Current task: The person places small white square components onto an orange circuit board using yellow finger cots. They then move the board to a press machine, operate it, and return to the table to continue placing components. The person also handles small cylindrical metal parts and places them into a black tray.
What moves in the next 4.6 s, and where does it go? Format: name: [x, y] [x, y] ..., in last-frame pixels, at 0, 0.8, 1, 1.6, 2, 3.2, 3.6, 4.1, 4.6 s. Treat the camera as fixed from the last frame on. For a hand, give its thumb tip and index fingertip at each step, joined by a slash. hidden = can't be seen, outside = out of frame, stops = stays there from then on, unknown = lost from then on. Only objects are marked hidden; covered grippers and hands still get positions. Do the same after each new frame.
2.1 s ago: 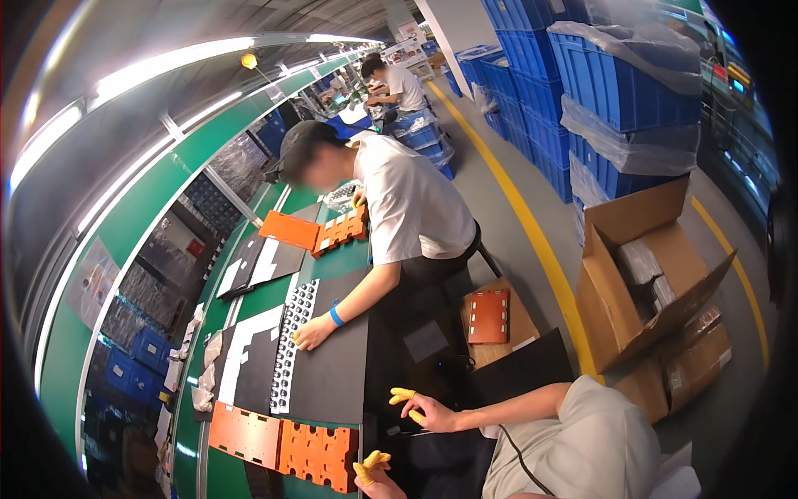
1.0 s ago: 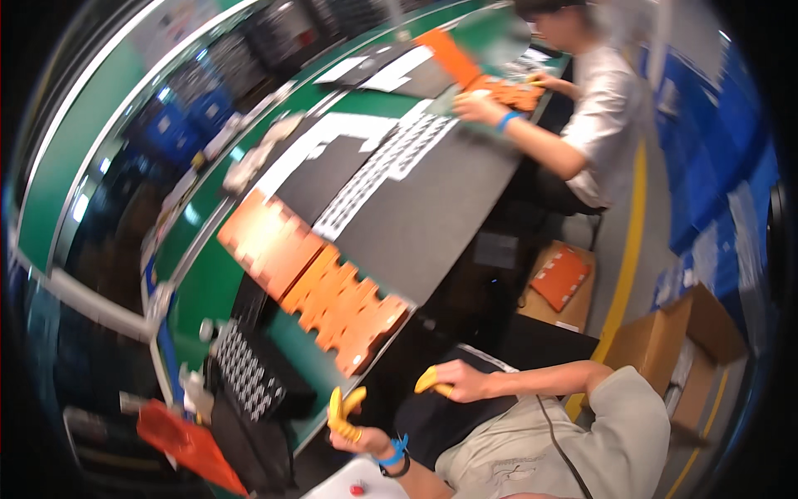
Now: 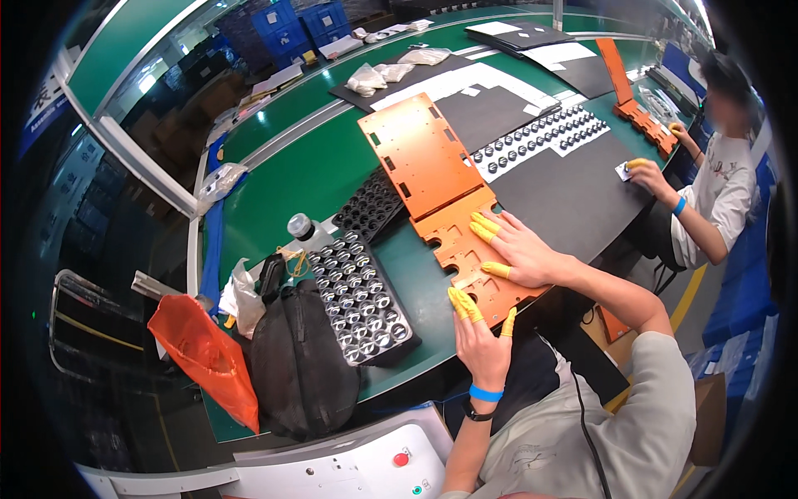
stack of white square plates: hidden hidden hidden hidden hidden [540, 101] [544, 102] [526, 102] [493, 116]
left hand: [511, 311]/[460, 291] [507, 321]/[455, 300] [508, 324]/[457, 304] [508, 329]/[466, 297] unknown

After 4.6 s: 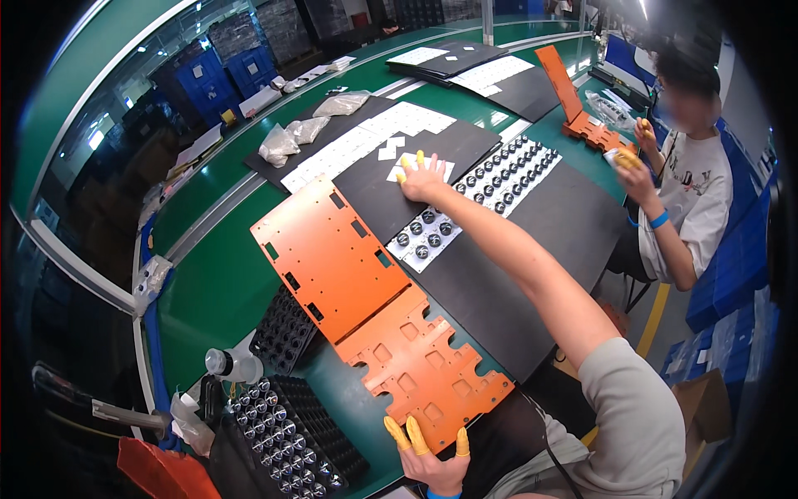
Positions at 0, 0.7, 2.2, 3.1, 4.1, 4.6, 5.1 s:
stack of white square plates: [418, 167] [376, 187] [383, 194] [383, 194] [383, 194] hidden hidden
left hand: [464, 427]/[407, 419] [463, 422]/[401, 419] [464, 421]/[411, 416] [462, 418]/[414, 413] [463, 420]/[423, 413] stops
right hand: [402, 174]/[409, 157] [354, 206]/[351, 187] [357, 208]/[352, 199] [383, 224]/[382, 217] [373, 178]/[367, 175] [376, 204]/[379, 199] [370, 203]/[366, 194]

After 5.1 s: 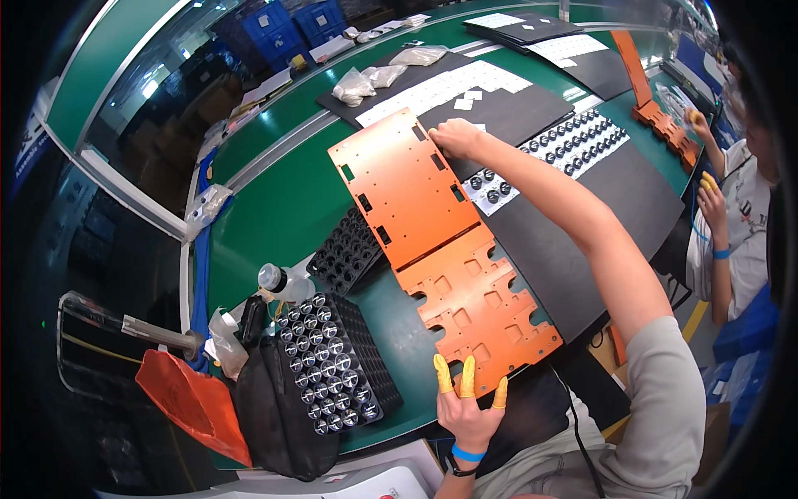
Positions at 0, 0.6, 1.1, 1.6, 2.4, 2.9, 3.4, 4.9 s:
right hand: [445, 149]/[443, 139] [445, 150]/[442, 141] [460, 137]/[451, 130] [482, 153]/[481, 149] [471, 141]/[465, 128] [473, 123]/[464, 115] [480, 132]/[472, 121] [480, 131]/[475, 125]

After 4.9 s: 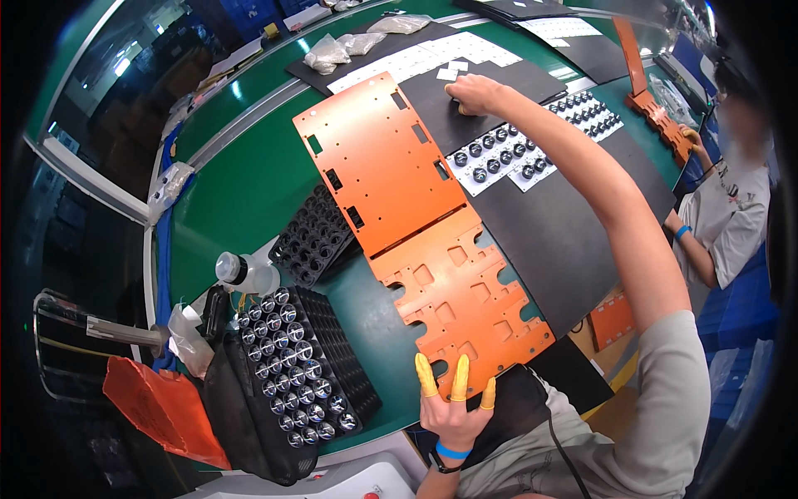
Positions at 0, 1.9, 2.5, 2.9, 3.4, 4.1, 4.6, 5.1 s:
stack of white square plates: hidden hidden hidden [448, 391] [430, 398] [435, 399] [439, 399] [449, 407]
small black cylindrical part: hidden hidden hidden hidden hidden hidden [406, 383] [469, 381]
left hand: [489, 376]/[463, 357] [437, 427]/[439, 352] [423, 349]/[450, 320] [425, 360]/[447, 328] [385, 380]/[396, 349] [411, 390]/[423, 361] [403, 378]/[422, 346] [462, 411]/[439, 345]
right hand: [466, 103]/[460, 97] [500, 405]/[474, 396] [468, 384]/[452, 362] [440, 403]/[430, 366] [344, 394]/[349, 369] [326, 377]/[332, 364] [415, 398]/[416, 371] [486, 386]/[470, 365]

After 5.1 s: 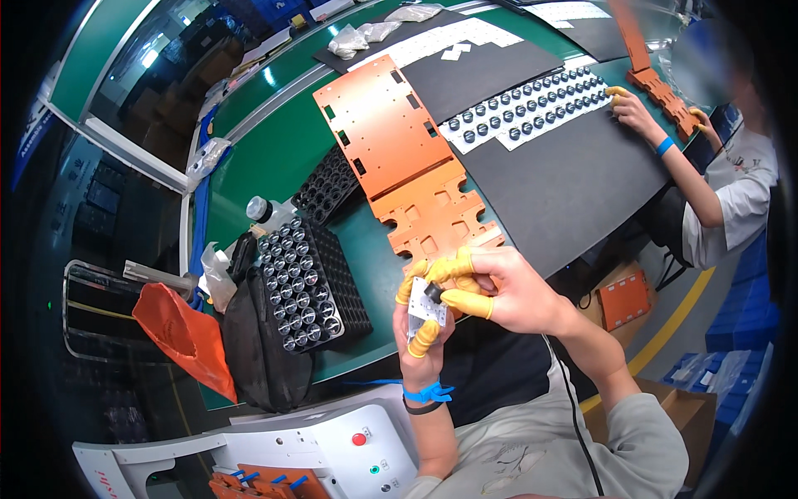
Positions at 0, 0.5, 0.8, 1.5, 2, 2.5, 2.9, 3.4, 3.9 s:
stack of white square plates: [420, 323] [417, 327] [420, 324] [429, 322] [445, 290] [422, 282] [434, 284] [417, 292] [395, 342]
white square plate: [426, 302] [418, 297] [423, 295] [437, 296] [441, 256] [465, 177] [459, 188] [455, 190] [452, 195]
small black cylindrical part: [434, 293] [430, 301] [436, 301] [444, 304] [456, 254] hidden hidden hidden hidden
left hand: [428, 322]/[417, 269] [438, 313]/[406, 262] [449, 314]/[411, 260] [462, 317]/[418, 260] [468, 266]/[421, 237] [429, 267]/[428, 241] [442, 271]/[439, 246] [405, 283]/[402, 266] [377, 344]/[376, 310]
right hand: [449, 300]/[435, 278] [444, 309]/[434, 284] [452, 312]/[440, 289] [462, 312]/[453, 286] [457, 268]/[455, 248] [475, 170]/[487, 181] [465, 182]/[482, 195] [457, 185]/[473, 177] [324, 282]/[332, 259]

